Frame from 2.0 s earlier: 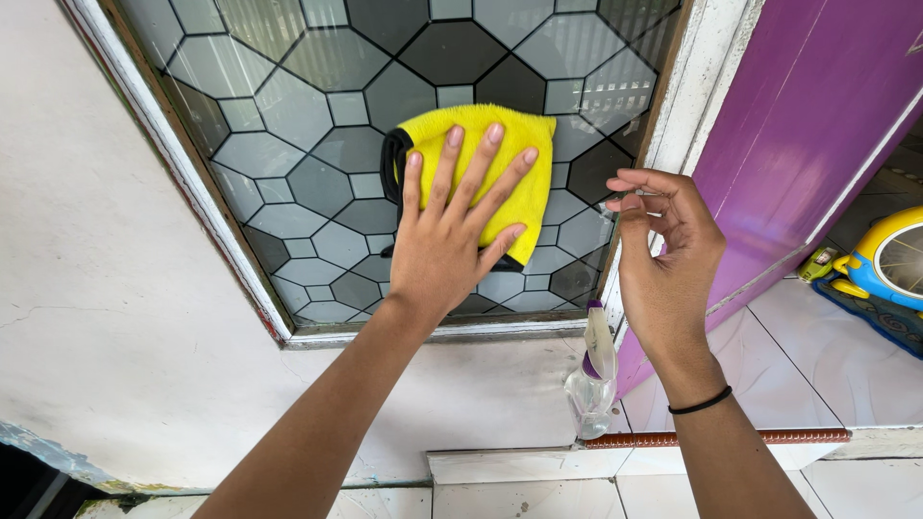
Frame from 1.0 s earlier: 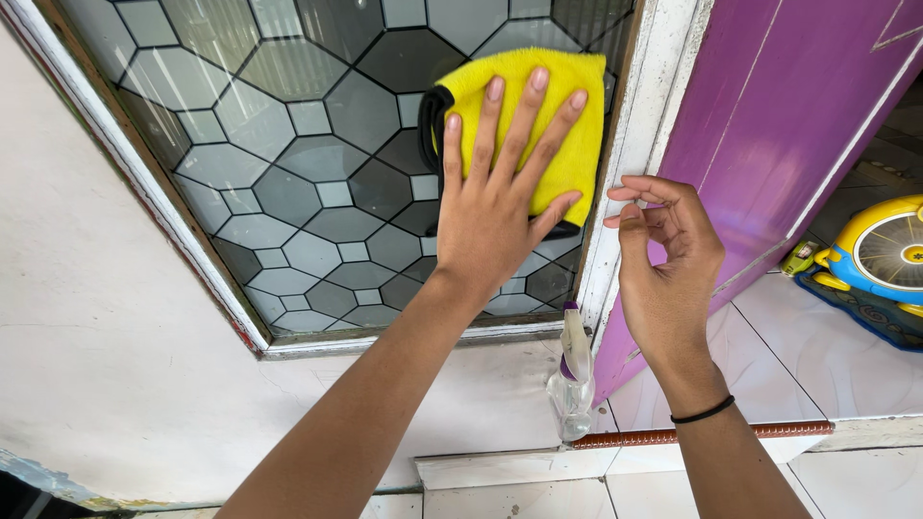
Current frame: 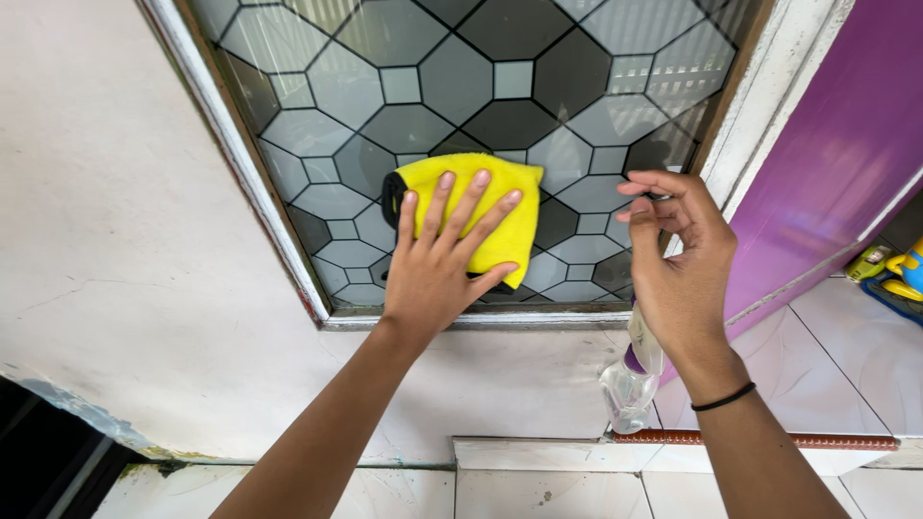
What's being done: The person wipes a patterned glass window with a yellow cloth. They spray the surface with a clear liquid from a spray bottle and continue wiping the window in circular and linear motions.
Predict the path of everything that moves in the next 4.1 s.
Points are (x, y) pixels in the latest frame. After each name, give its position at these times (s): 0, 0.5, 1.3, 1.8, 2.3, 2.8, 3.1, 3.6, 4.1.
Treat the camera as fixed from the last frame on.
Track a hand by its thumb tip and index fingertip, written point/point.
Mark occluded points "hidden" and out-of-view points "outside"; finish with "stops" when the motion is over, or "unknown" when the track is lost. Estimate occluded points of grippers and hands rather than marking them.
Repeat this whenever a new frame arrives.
yellow cloth with black trim: (467, 216) (489, 222) (564, 218) (481, 224) (405, 212) (396, 188) (374, 111) (377, 205) (388, 242)
left hand: (516, 266)/(514, 197) (540, 272)/(541, 205) (599, 275)/(613, 203) (518, 278)/(515, 207) (438, 250)/(426, 196) (328, 265)/(320, 208) (279, 262)/(264, 207) (274, 276)/(262, 225) (273, 280)/(260, 228)
right hand: (636, 199)/(634, 180) (677, 214)/(673, 195) (622, 201)/(619, 183) (510, 246)/(500, 215) (371, 269)/(387, 201) (350, 235)/(355, 158) (323, 175)/(307, 77) (336, 262)/(301, 199) (366, 299)/(315, 254)

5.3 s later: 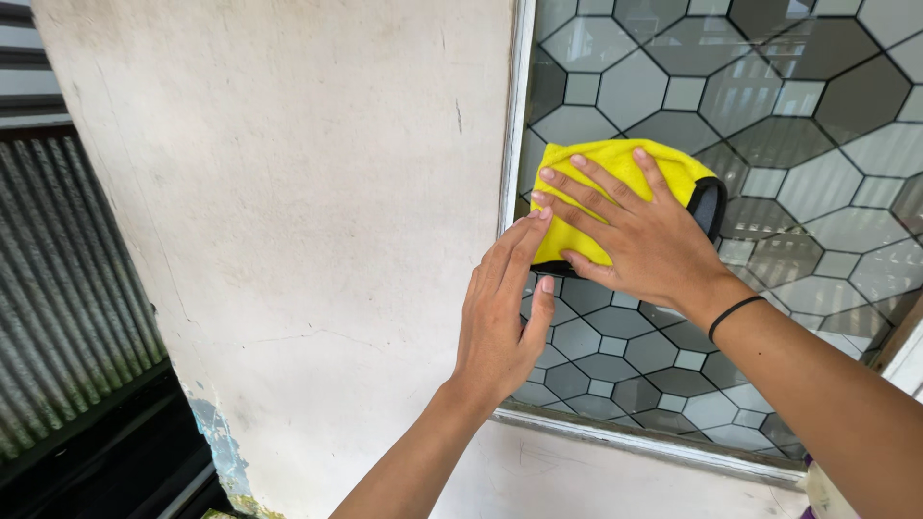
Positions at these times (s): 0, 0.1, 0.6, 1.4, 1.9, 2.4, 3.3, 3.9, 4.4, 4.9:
yellow cloth with black trim: (623, 205) (630, 182) (612, 113) outside outside outside outside outside (766, 15) (742, 93)
left hand: (547, 283)/(542, 217) (555, 267)/(547, 202) (570, 186)/(557, 119) outside outside outside outside outside (830, 63)/outside (788, 140)/(844, 39)
right hand: (565, 266)/(536, 197) (570, 240)/(546, 171) (547, 169)/(529, 89) (584, 48)/outside outside outside outside outside unknown

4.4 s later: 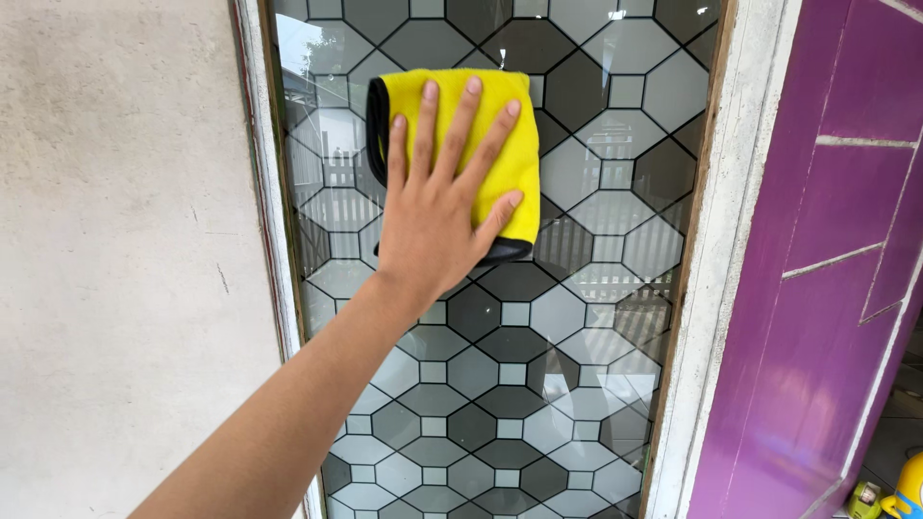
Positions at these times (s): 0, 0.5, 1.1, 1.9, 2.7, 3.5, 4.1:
yellow cloth with black trim: (456, 161) (463, 219) (391, 74) (440, 212) (472, 298) (453, 282) (565, 224)
clear spray bottle with purple nozzle: hidden hidden (593, 309) (592, 305) (622, 246) (708, 287) (731, 285)
left hand: (518, 192)/(512, 108) (513, 252)/(517, 175) (450, 108)/(440, 12) (489, 236)/(487, 163) (516, 319)/(513, 261) (500, 307)/(496, 244) (610, 260)/(617, 186)

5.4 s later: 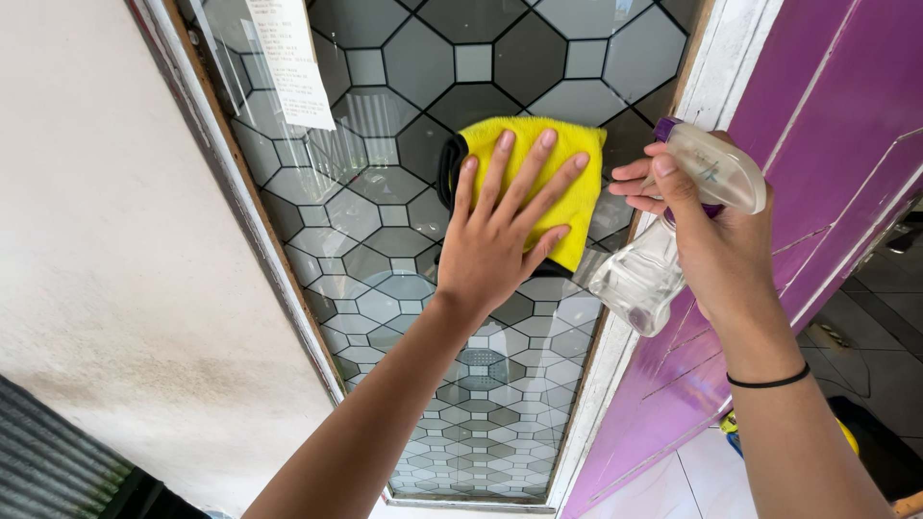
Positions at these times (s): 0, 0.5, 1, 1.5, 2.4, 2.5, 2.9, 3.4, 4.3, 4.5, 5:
yellow cloth with black trim: (522, 193) (566, 93) (551, 165) (526, 166) (549, 170) (552, 155) (569, 86) (509, 161) (351, 151) (307, 103) (322, 181)
clear spray bottle with purple nozzle: (675, 231) (678, 223) (624, 228) (582, 229) (414, 262) (392, 269) (320, 301) (283, 312) (245, 323) (242, 317) (237, 328)
left hand: (567, 228)/(579, 162) (604, 141)/(624, 53) (574, 199)/(588, 129) (592, 275)/(560, 171) (436, 252)/(435, 204) (413, 262)/(414, 211) (332, 277)/(344, 243) (292, 292)/(305, 260) (253, 306)/(266, 268) (249, 301)/(262, 262) (247, 311)/(258, 275)
right hand: (663, 154)/(647, 149) (674, 147)/(658, 138) (599, 157)/(598, 147) (552, 166)/(553, 158) (476, 210)/(515, 126) (474, 196)/(508, 109) (473, 117)/(500, 10) (443, 207)/(444, 131) (316, 216)/(269, 148) (283, 180)/(221, 106) (292, 243)/(241, 185)

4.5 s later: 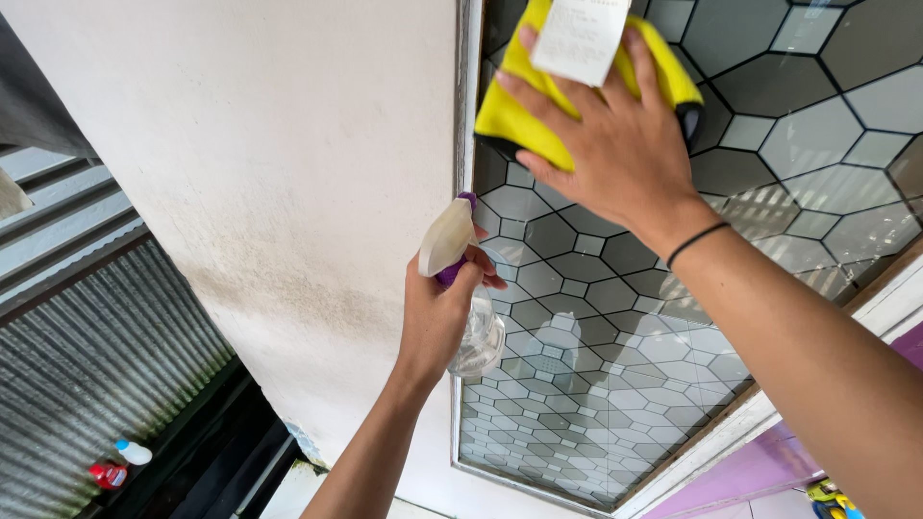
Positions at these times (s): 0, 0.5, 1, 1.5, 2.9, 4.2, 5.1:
yellow cloth with black trim: (588, 89) (560, 169) (651, 176) (649, 270) (813, 278) (567, 160) (648, 228)
clear spray bottle with purple nozzle: (461, 285) (454, 294) (475, 306) (476, 323) (594, 360) (429, 337) (489, 351)
left hand: (474, 273)/(489, 237) (469, 281)/(481, 248) (491, 293)/(504, 267) (495, 302)/(502, 276) (625, 350)/(627, 317) (445, 319)/(454, 294) (506, 339)/(514, 310)
right hand: (526, 160)/(506, 79) (506, 223)/(484, 157) (582, 238)/(564, 167) (589, 307)/(584, 253) (716, 302)/(765, 239) (515, 213)/(495, 146) (586, 281)/(565, 220)

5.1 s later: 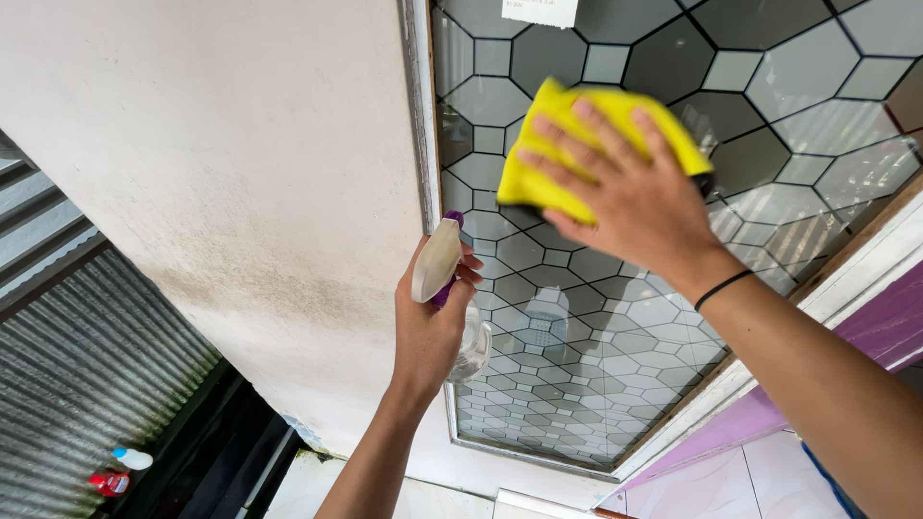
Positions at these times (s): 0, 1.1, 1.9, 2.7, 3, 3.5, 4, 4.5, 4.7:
yellow cloth with black trim: (603, 156) (554, 221) (561, 226) (610, 145) (585, 206) (610, 195) (717, 184) (791, 154) (917, 78)
clear spray bottle with purple nozzle: (451, 297) (516, 248) (605, 299) (760, 304) (752, 305) (819, 333) (854, 335) outside outside
left hand: (467, 283)/(473, 254) (548, 243)/(534, 205) (580, 278)/(551, 206) (661, 190)/(685, 110) (623, 245)/(642, 182) (648, 235)/(675, 171) (751, 236)/(810, 164) (814, 209)/(920, 121) (914, 140)/outside
right hand: (545, 218)/(519, 155) (511, 306)/(550, 217) (573, 293)/(597, 243) (749, 251)/(743, 229) (743, 254)/(742, 218) (826, 276)/(800, 252) (863, 278)/(840, 252) outside outside

